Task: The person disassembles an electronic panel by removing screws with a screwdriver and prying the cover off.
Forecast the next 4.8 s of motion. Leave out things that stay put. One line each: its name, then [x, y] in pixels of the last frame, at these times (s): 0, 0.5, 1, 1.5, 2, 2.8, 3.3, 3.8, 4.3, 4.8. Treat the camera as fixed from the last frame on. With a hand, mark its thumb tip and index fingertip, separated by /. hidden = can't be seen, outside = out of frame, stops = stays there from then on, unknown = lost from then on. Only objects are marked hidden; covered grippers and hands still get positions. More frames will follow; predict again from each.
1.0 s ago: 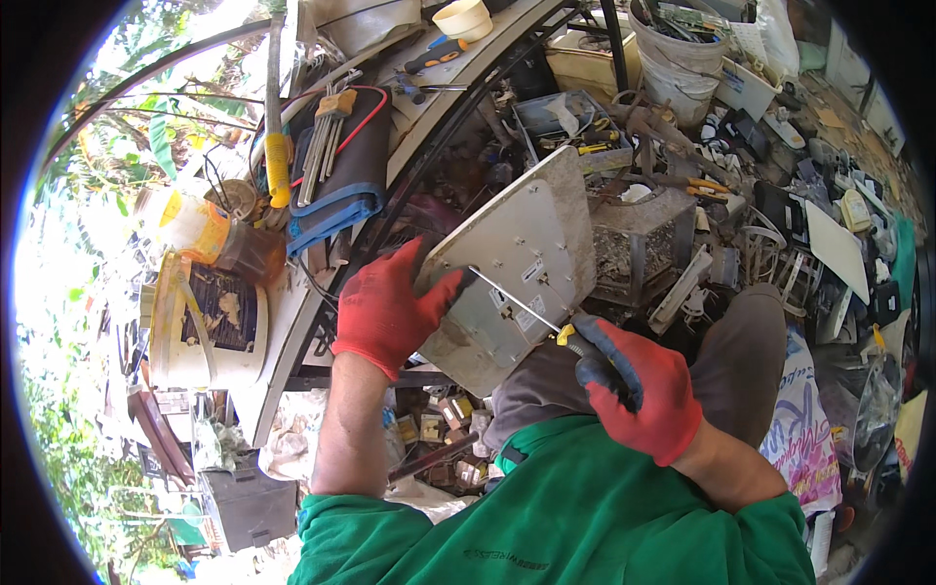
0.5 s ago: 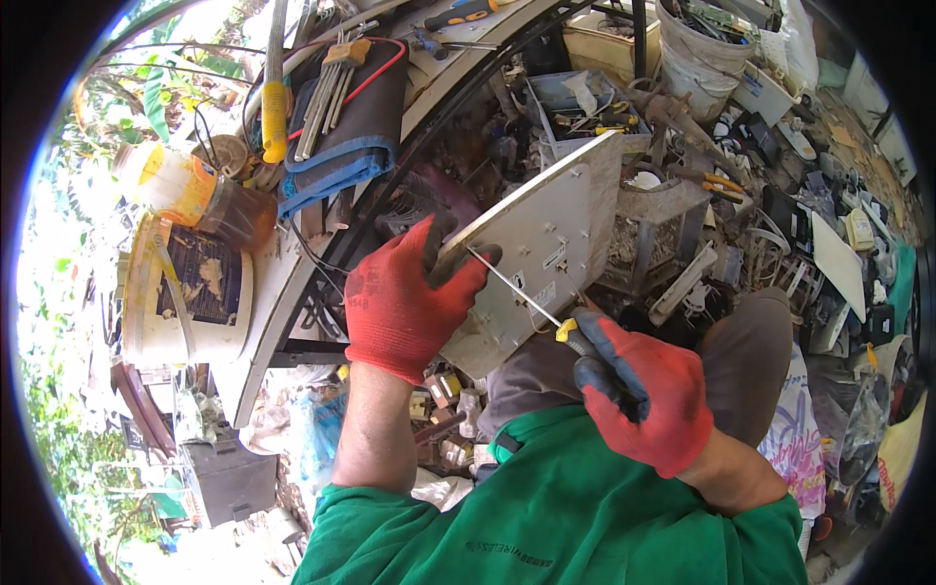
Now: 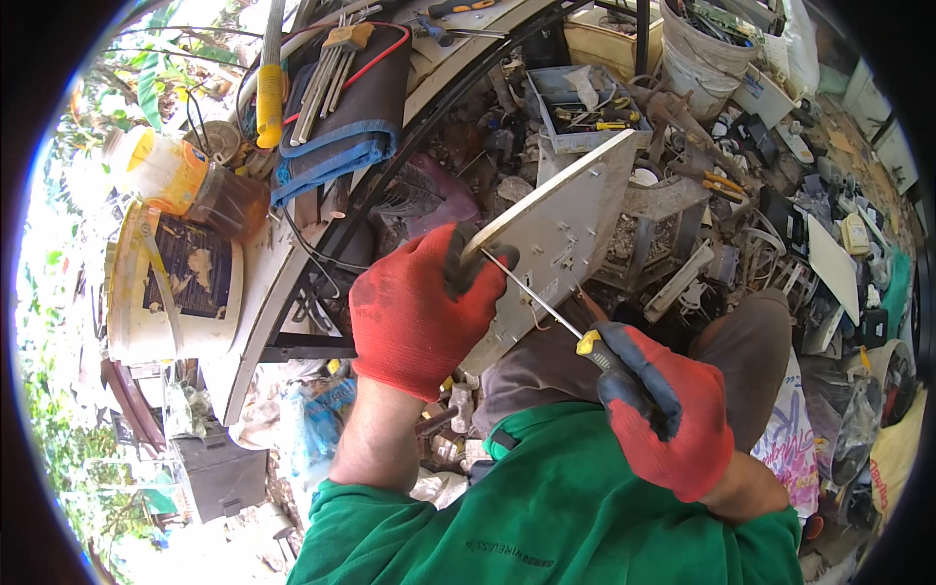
square off-white electronic panel: [553, 246] [565, 233] [552, 231] [565, 228] [550, 242] [539, 242] stops
yellow and gray screwdriver: [586, 342] [609, 365] [604, 360] [596, 333] [601, 333] [588, 317] [589, 318] [586, 317] [592, 302] [591, 311]
left hand: [500, 265]/[463, 239] [513, 288]/[481, 263] [506, 288]/[475, 271] [525, 286]/[482, 258] [487, 271]/[466, 238] [481, 263]/[456, 239] stops
right hand: [608, 402]/[611, 336] [634, 407]/[608, 361] [637, 402]/[619, 337] [631, 388]/[619, 353] [655, 408]/[653, 350] [629, 390]/[635, 344] [620, 401]/[636, 345] [622, 387]/[632, 334] [632, 388]/[643, 321] [634, 392]/[651, 328]

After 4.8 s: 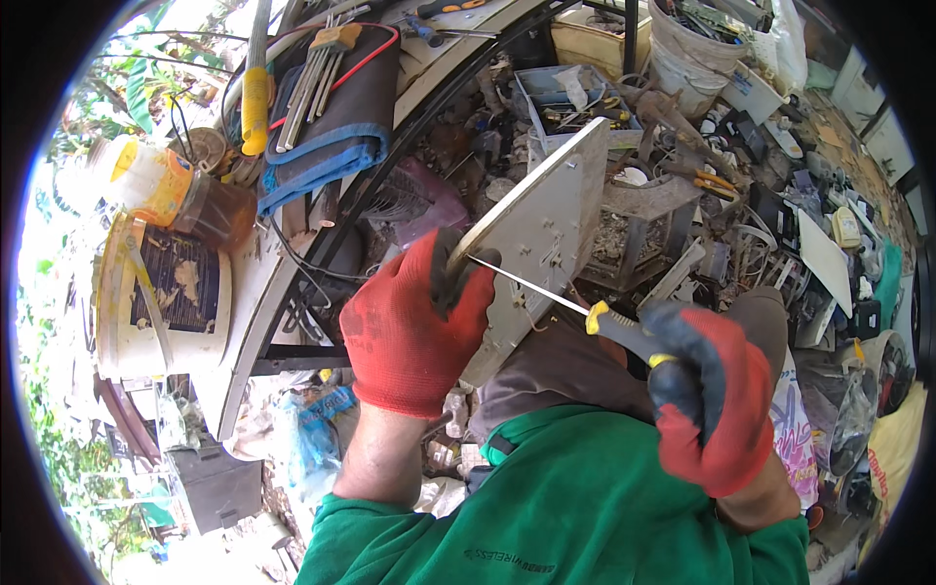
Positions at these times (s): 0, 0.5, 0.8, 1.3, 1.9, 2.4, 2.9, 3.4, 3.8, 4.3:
yellow and gray screwdriver: [597, 317] [597, 322] [595, 317] [581, 317] [569, 308] [569, 299] [686, 130] [613, 202] [623, 205] [623, 209]
left hand: [477, 269]/[447, 241] [480, 278]/[447, 232] [470, 276]/[452, 217] [453, 267]/[454, 223] [452, 265]/[446, 219] [438, 269]/[442, 232] [422, 262]/[430, 238] [388, 285]/[402, 254] [372, 275]/[385, 238] [364, 272]/[358, 237]
right hand: [641, 398]/[659, 334] [632, 396]/[647, 348] [629, 403]/[654, 333] [608, 409]/[631, 347] [606, 403]/[610, 353] [616, 389]/[618, 340] [703, 184]/[698, 159] [596, 211]/[595, 176] [602, 209]/[598, 186] [600, 212]/[595, 187]

